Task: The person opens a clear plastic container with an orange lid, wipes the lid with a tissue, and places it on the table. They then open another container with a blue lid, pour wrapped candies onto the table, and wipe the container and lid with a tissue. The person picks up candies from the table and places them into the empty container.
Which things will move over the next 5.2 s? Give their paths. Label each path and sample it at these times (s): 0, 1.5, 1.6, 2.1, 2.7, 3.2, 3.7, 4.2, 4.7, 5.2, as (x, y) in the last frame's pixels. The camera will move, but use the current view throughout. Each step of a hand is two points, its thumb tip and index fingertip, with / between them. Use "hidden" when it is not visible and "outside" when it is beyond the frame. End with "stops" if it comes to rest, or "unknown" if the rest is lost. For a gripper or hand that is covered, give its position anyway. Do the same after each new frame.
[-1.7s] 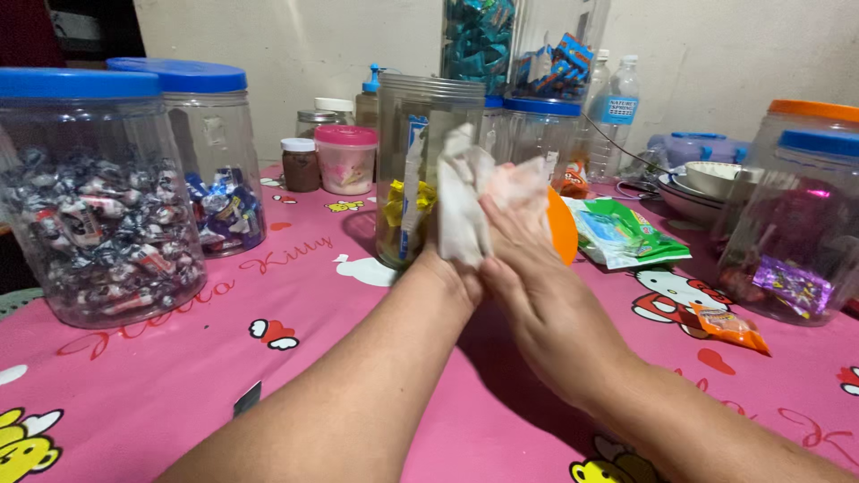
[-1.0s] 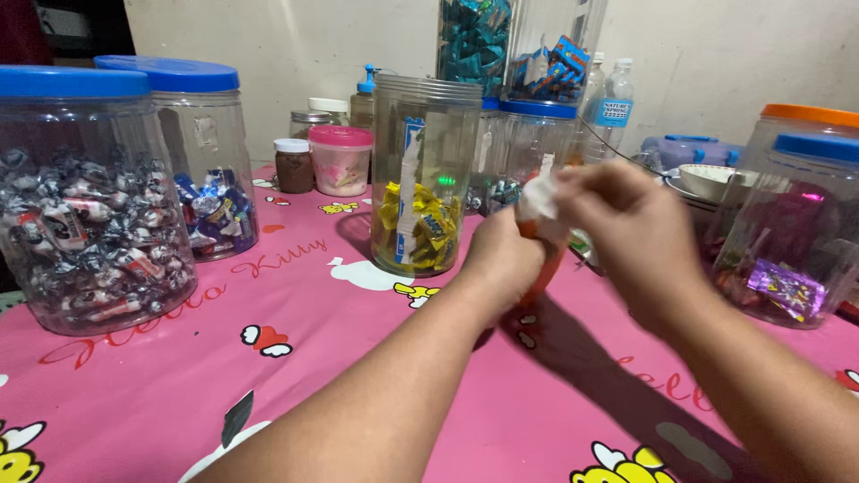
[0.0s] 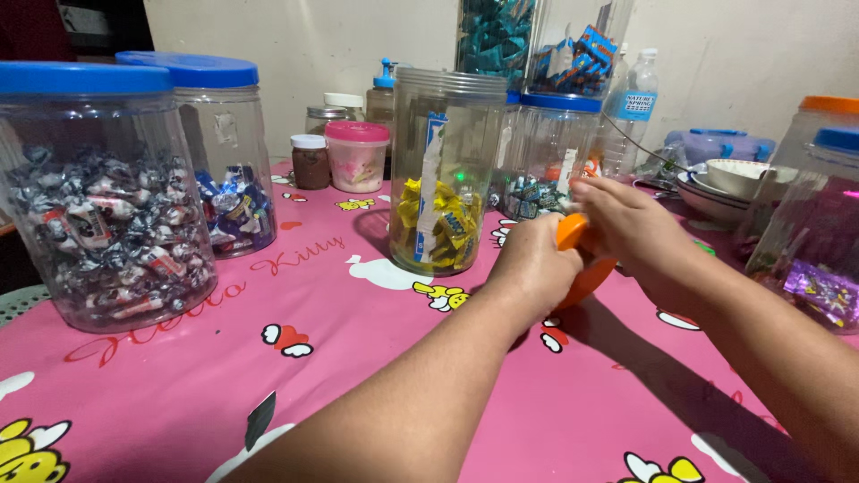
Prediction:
orange plastic lid: (582, 262) (529, 285) (538, 293) (552, 273) (549, 283) (537, 274) (537, 273) (564, 263) (567, 251) (567, 251)
white tissue: hidden hidden hidden (569, 247) (556, 231) (568, 260) (582, 287) (580, 282) (578, 276) (580, 243)
left hand: (586, 254)/(582, 235) (491, 225)/(517, 232) (499, 223)/(518, 230) (512, 206)/(530, 219) (503, 219)/(529, 226) (491, 218)/(509, 225) (498, 213)/(517, 223) (553, 198)/(556, 209) (556, 195)/(560, 207) (542, 201)/(545, 219)
right hand: (585, 190)/(564, 197) (521, 264)/(516, 247) (530, 251)/(527, 239) (555, 214)/(552, 209) (559, 236)/(565, 228) (573, 263)/(576, 259) (581, 284)/(584, 287) (569, 198)/(562, 198) (569, 214)/(551, 217) (567, 218)/(553, 221)

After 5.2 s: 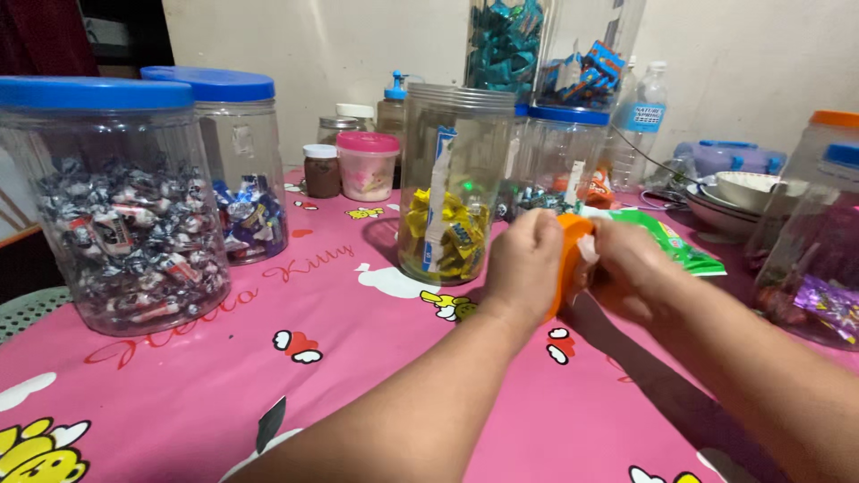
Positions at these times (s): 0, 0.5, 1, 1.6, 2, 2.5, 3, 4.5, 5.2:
orange plastic lid: (573, 262) (559, 246) (540, 247) (529, 250) (522, 219) (544, 221) hidden (518, 215) (535, 233)
white tissue: (587, 254) (578, 234) (565, 204) (545, 195) (567, 240) (536, 250) (543, 197) (551, 219) (550, 182)
left hand: (548, 213)/(551, 230) (516, 177)/(569, 187) (496, 177)/(564, 183) (510, 184)/(565, 188) (486, 178)/(549, 178) (481, 171)/(548, 168) (517, 178)/(572, 179) (468, 146)/(532, 157) (494, 161)/(569, 178)
right hand: (574, 229)/(559, 232) (580, 202)/(584, 207) (566, 240)/(554, 210) (550, 234)/(536, 191) (576, 275)/(556, 229) (545, 317)/(522, 263) (529, 250)/(529, 198) (558, 266)/(541, 254) (544, 234)/(527, 207)

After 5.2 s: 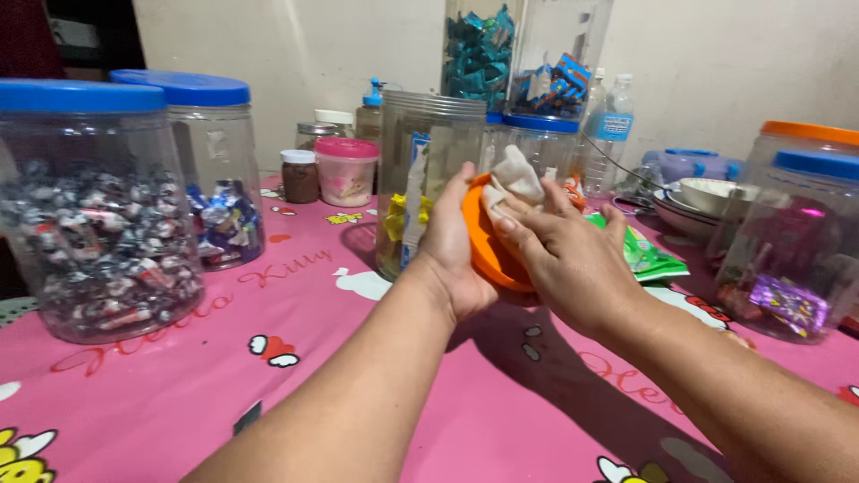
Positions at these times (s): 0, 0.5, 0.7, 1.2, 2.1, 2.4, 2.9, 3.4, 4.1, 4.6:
orange plastic lid: (502, 235) (503, 221) (500, 211) (495, 197) (560, 185) (517, 201) (563, 79) (455, 91) (446, 102) (443, 106)
white tissue: (511, 186) (542, 217) (522, 236) (501, 277) (594, 199) (511, 300) stops
clear jar with yellow candies: (425, 181) (425, 181) (425, 181) (425, 181) (425, 181) (425, 181) (425, 181) (432, 194) stops
left hand: (463, 167)/(533, 183) (478, 152)/(524, 162) (485, 145)/(526, 146) (470, 145)/(504, 133) (566, 200)/(564, 156) (496, 145)/(515, 140) (493, 90)/(446, 92) (477, 151)/(359, 85) (481, 150)/(385, 88) (482, 152)/(378, 82)
right hand: (510, 235)/(495, 211) (536, 259)/(525, 249) (513, 276)/(506, 272) (509, 267)/(502, 278) (551, 185)/(538, 185) (562, 227)/(553, 215) (583, 65)/(586, 47) (442, 102)/(455, 88) (451, 77)/(450, 72) (475, 78)/(462, 85)

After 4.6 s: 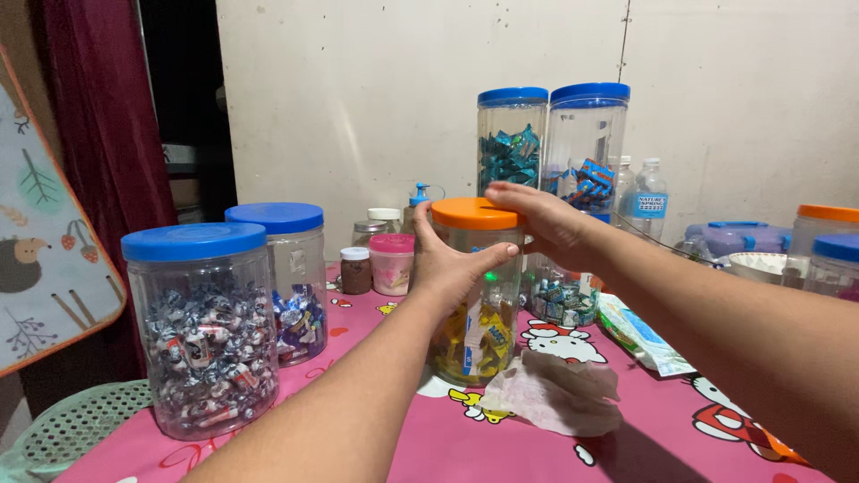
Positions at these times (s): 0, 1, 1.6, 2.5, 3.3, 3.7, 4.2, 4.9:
orange plastic lid: (476, 212) (479, 214) (483, 214) (478, 214) (534, 218) (554, 340) (555, 358) (555, 358)
white tissue: (553, 392) (553, 392) (553, 392) (553, 392) (553, 392) (553, 392) (544, 228) (499, 250)
left hand: (512, 252)/(421, 198) (494, 212)/(443, 205) (515, 267)/(433, 219) (490, 218)/(438, 194) (511, 253)/(437, 211) stops
right hand: (501, 191)/(491, 193) (516, 178)/(500, 193) (531, 186)/(502, 197) (512, 189)/(499, 182) (542, 220)/(548, 224) (540, 362)/(559, 326) (548, 228)/(555, 228) (513, 234)/(517, 233)

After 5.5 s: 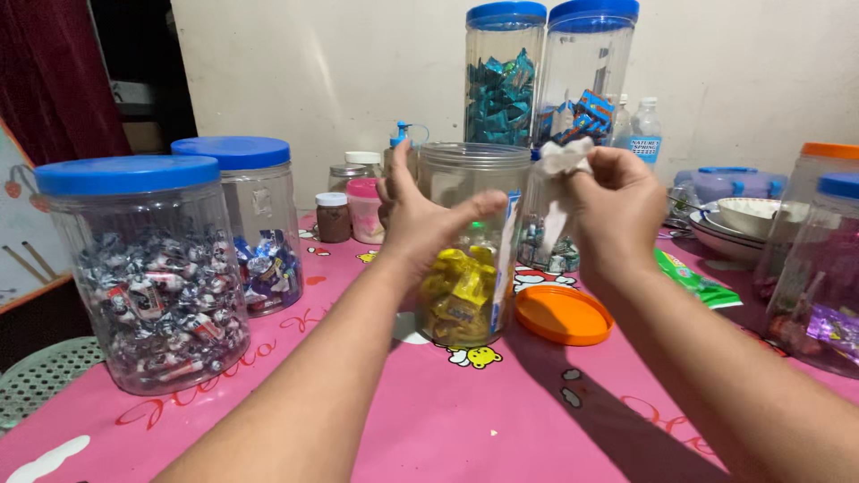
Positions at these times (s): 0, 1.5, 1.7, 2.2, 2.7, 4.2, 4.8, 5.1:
orange plastic lid: (564, 314) (564, 314) (564, 314) (566, 319) (565, 138) (571, 159) (581, 193) (587, 193)
white tissue: (561, 174) (525, 203) (539, 212) (585, 290) stops
clear jar with yellow candies: (468, 246) (470, 247) (475, 247) (471, 246) (471, 247) (455, 218) stops
left hand: (496, 209)/(397, 146) (498, 202)/(425, 156) (496, 206)/(428, 160) (494, 201)/(422, 161) (496, 200)/(430, 158) (519, 259)/(478, 128) (512, 273)/(503, 135) (514, 278)/(511, 136)
right hand: (565, 159)/(569, 154) (537, 170)/(533, 167) (539, 193)/(540, 186) (575, 340)/(584, 334) (582, 111)/(567, 124) (542, 202)/(514, 111) (552, 128)/(531, 160) (548, 132)/(551, 204)

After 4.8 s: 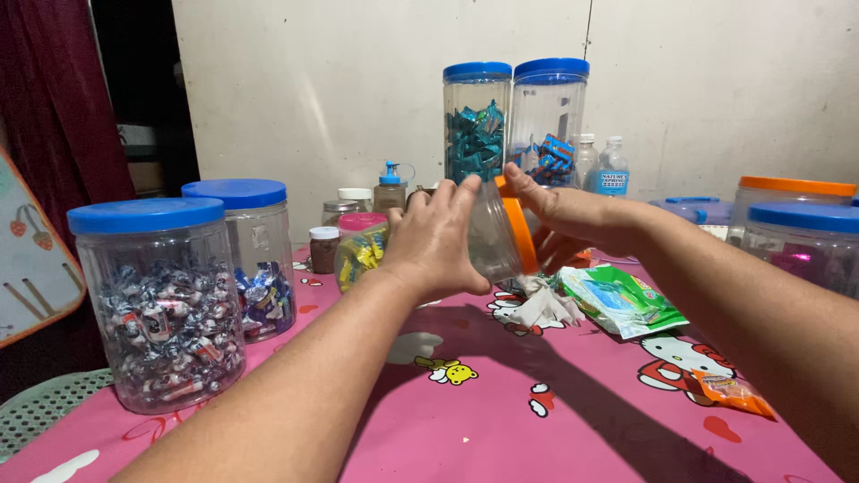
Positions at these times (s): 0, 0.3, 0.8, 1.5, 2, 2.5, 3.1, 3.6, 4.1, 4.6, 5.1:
orange plastic lid: (517, 224) (525, 224) (514, 216) (522, 218) (518, 225) (515, 228) (513, 236) (503, 245) (499, 233) (509, 244) (535, 245)
clear jar with yellow candies: (432, 243) (435, 244) (439, 252) (439, 248) (435, 251) (431, 251) (428, 260) (419, 267) (418, 261) (431, 277) (448, 231)
left hand: (482, 291)/(471, 173) (483, 296)/(478, 174) (499, 292)/(468, 172) (494, 293)/(477, 170) (494, 299)/(480, 176) (485, 300)/(477, 181) (483, 305)/(473, 184) (475, 313)/(464, 192) (481, 307)/(459, 183) (379, 222)/(399, 242) (379, 193)/(382, 185)
right hand: (508, 168)/(499, 193) (508, 170)/(519, 231) (513, 207)/(506, 171) (516, 192)/(521, 194) (511, 200)/(510, 198) (512, 201)/(503, 199) (513, 207)/(510, 203) (499, 205)/(494, 200) (498, 221)/(496, 197) (501, 277)/(485, 189) (518, 209)/(502, 199)

